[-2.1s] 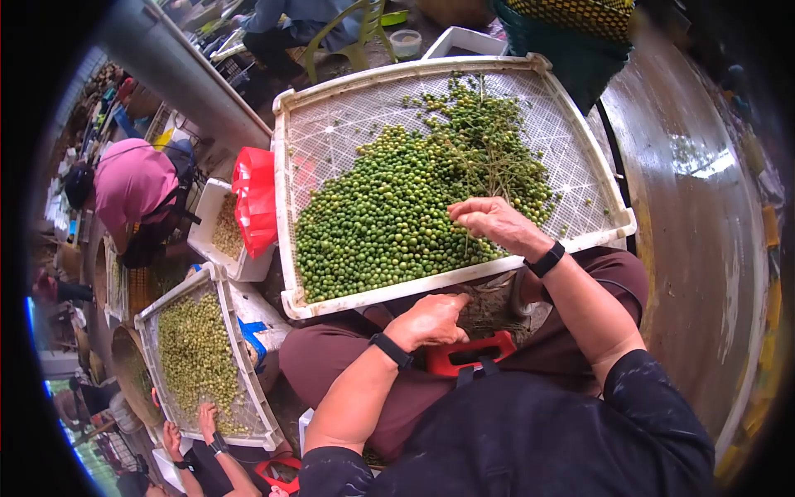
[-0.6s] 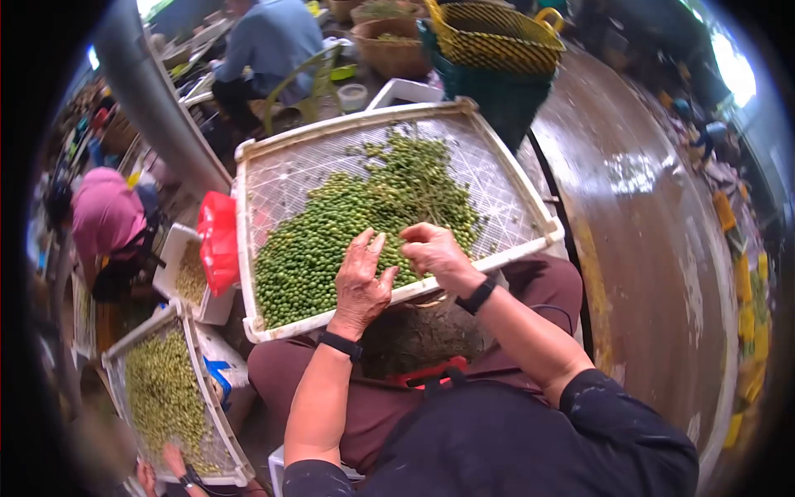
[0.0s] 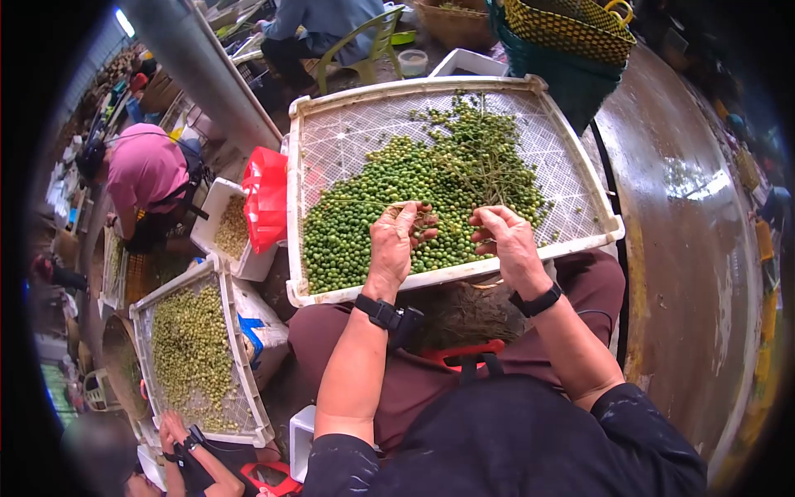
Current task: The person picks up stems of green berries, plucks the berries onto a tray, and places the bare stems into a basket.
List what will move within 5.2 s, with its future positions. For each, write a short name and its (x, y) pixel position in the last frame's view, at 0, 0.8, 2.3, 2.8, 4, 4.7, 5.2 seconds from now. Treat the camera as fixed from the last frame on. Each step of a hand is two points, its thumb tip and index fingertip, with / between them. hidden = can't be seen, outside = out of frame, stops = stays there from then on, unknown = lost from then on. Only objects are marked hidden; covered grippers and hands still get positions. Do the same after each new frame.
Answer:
thin green berry stem: (420, 221) (431, 230) (410, 218) (406, 213) (398, 221) (389, 217) (415, 224)
left hand: (409, 205)/(419, 203) (423, 211)/(431, 214) (388, 198)/(397, 198) (404, 196)/(409, 190) (381, 201)/(395, 199) (372, 196)/(386, 193) (404, 199)/(427, 199)
right hand: (484, 212)/(476, 213) (454, 216)/(452, 219) (443, 234)/(445, 236) (462, 226)/(457, 229) (447, 253)/(440, 249) (466, 237)/(461, 232) (454, 237)/(448, 240)

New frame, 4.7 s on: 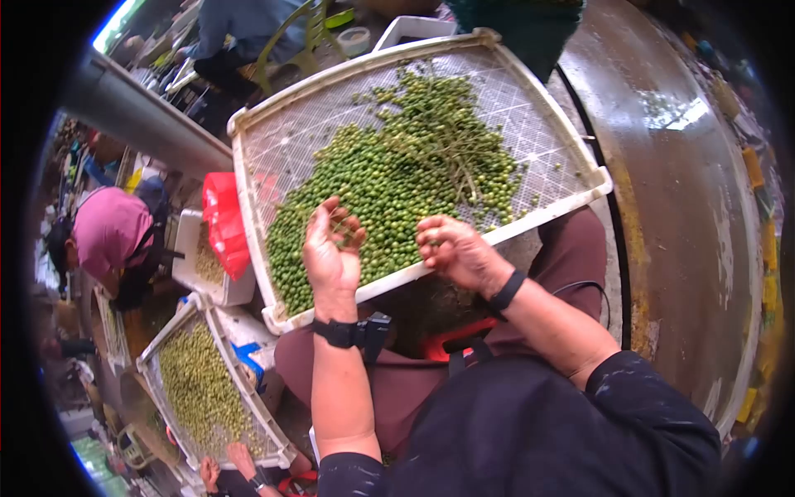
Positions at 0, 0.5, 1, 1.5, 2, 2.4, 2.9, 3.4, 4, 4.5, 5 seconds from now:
thin green berry stem: (340, 226) (367, 232) (375, 239) (380, 232) (352, 227) (370, 229) (376, 231) (387, 236) (382, 239) (383, 234) (382, 243)
left hand: (316, 209)/(331, 201) (348, 206)/(374, 200) (352, 214)/(380, 211) (347, 210)/(372, 211) (332, 212)/(343, 199) (356, 210)/(369, 205) (361, 215)/(374, 221) (384, 235)/(380, 237) (369, 229)/(375, 238) (384, 244)/(387, 239) (384, 255)/(380, 255)
right hand: (429, 232)/(423, 226) (414, 235)/(409, 240) (395, 249)/(386, 240) (406, 229)/(401, 236) (411, 203)/(417, 197) (362, 258)/(363, 243) (373, 245)/(374, 246) (391, 234)/(394, 244) (400, 223)/(403, 225) (391, 228)/(390, 234) (388, 235)/(389, 250)

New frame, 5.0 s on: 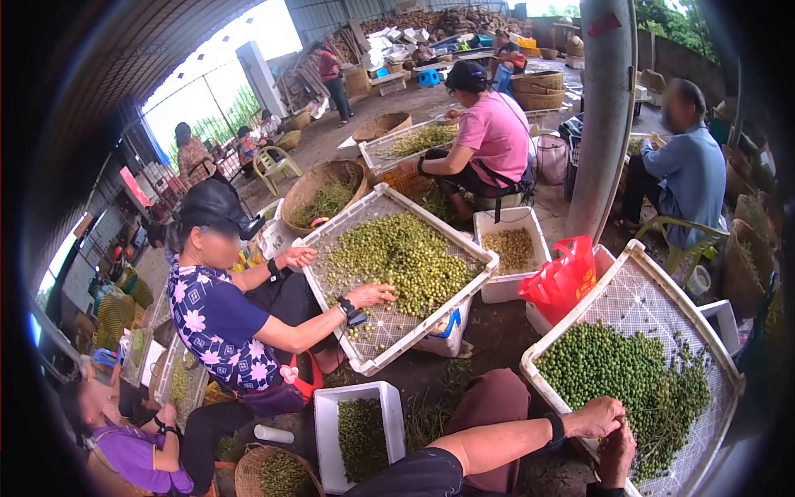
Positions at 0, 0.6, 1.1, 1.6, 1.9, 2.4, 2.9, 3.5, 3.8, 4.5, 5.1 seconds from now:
thin green berry stem: (621, 420) (618, 419) (619, 399) (621, 418) (620, 420) (618, 419) (621, 428) (619, 430) (621, 428) (609, 452) hidden
left hand: (616, 426)/(613, 422) (619, 405)/(614, 407) (625, 385)/(633, 388) (625, 408)/(631, 411) (628, 408)/(629, 413) (632, 403)/(634, 408) (631, 412)/(633, 416) (632, 416)/(632, 421) (630, 413)/(627, 416) (622, 442)/(620, 448) (588, 483)/(598, 486)
right hand: (627, 421)/(615, 426) (614, 429)/(615, 426) (632, 435)/(629, 433) (627, 427)/(632, 421) (624, 432)/(626, 433) (636, 443)/(635, 441) (625, 430)/(624, 430) (625, 433)/(624, 435) (634, 432)/(633, 435) (638, 433)/(639, 426) (654, 437)/(657, 435)

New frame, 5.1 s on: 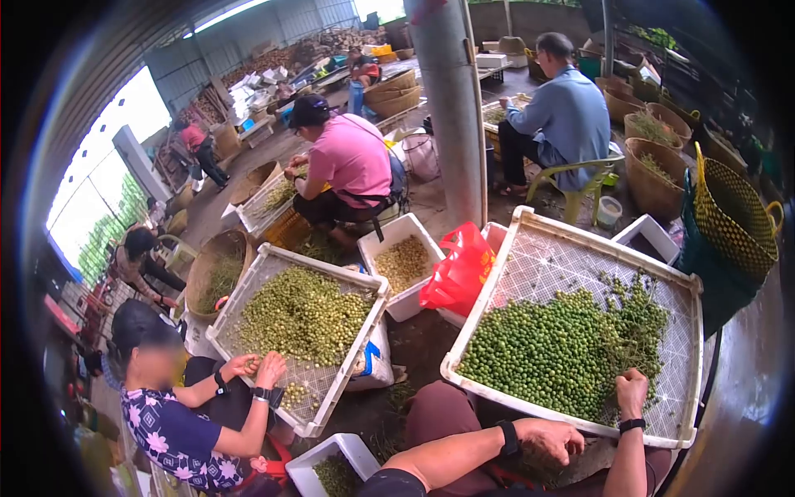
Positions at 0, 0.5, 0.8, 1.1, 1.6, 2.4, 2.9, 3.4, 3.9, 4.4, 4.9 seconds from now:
long brown branching berry stem: hidden (622, 385) (621, 397) (613, 412) (558, 348) (579, 361) (584, 367) (580, 364) (574, 355) (569, 354) (565, 353)
left hand: (562, 462)/(578, 456) (571, 374)/(573, 366) (576, 382)/(579, 371) (590, 407)/(608, 374) (562, 343)/(572, 347) (585, 364)/(588, 374) (584, 365)/(586, 379) (584, 366)/(586, 381) (572, 347)/(583, 359) (576, 354)/(585, 361) (567, 348)/(576, 356)
right hand: (621, 378)/(624, 375) (628, 370)/(626, 371) (620, 408)/(618, 408) (612, 396)/(612, 396) (611, 386)/(605, 385) (610, 377)/(609, 368) (609, 373)/(606, 367) (608, 370)/(604, 365) (622, 383)/(621, 376) (586, 380)/(582, 390) (579, 386)/(573, 392)

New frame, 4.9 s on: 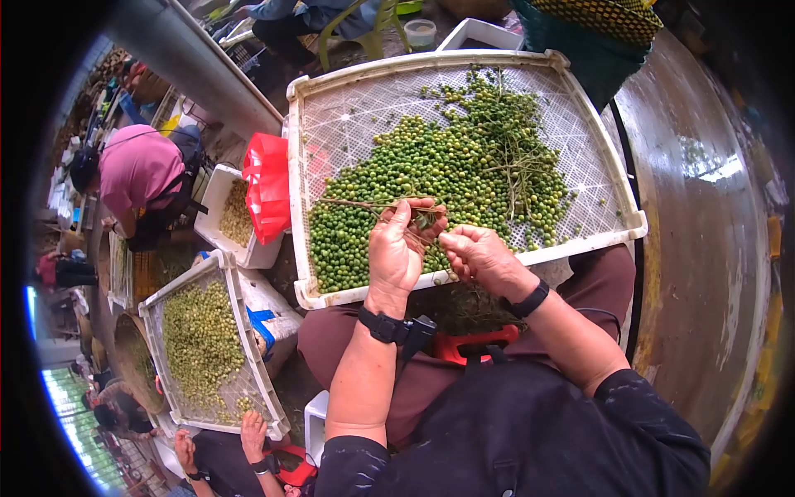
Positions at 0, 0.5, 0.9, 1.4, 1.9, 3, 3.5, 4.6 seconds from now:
long brown branching berry stem: (400, 209) (396, 208) (391, 208) (427, 207) (414, 208) (360, 209) (366, 208) (358, 211)
left hand: (398, 201)/(417, 203) (389, 204)/(405, 202) (380, 203)/(395, 200) (451, 225)/(453, 214) (424, 208)/(436, 206) (362, 205)/(372, 196) (369, 204)/(383, 196) (349, 206)/(361, 198)
right hand: (447, 236)/(446, 245) (450, 238)/(439, 245) (461, 238)/(458, 246) (481, 215)/(475, 228) (473, 217)/(472, 213) (451, 270)/(445, 274) (429, 257)/(425, 271) (447, 253)/(445, 258)

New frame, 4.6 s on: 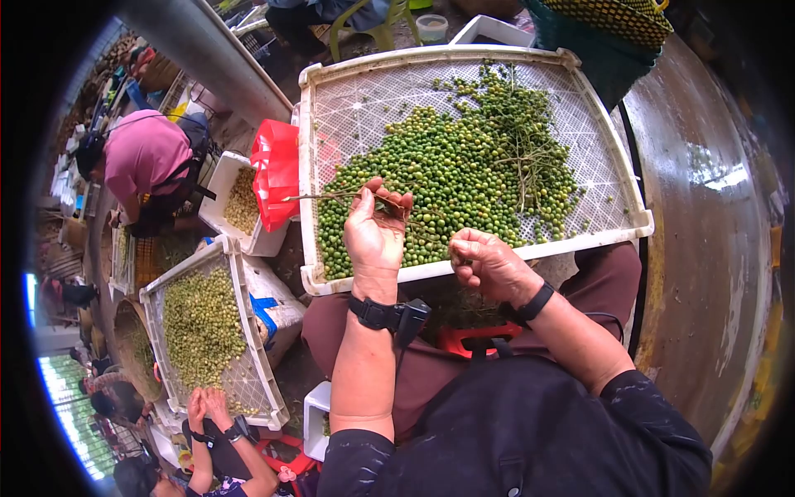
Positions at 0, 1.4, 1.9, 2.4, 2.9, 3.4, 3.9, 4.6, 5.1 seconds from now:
long brown branching berry stem: (370, 195) (366, 192) (464, 293) hidden hidden hidden hidden hidden hidden
forked green berry stem: hidden hidden hidden (525, 159) (583, 141) (472, 198) (442, 208) (464, 205) (470, 209)
left hand: (361, 190)/(374, 182) (355, 185)/(372, 174) (472, 270)/(483, 278) (491, 320)/(472, 304) (492, 231)/(496, 221) (481, 211)/(467, 196) (449, 195)/(455, 201) (488, 207)/(488, 210) (487, 207)/(488, 213)
right hand: (459, 239)/(457, 245) (438, 281)/(444, 292) (487, 214)/(475, 208) (522, 161)/(524, 152) (604, 117)/(598, 128) (469, 175)/(472, 186) (551, 214)/(541, 209) (503, 202)/(496, 198) (505, 201)/(493, 197)

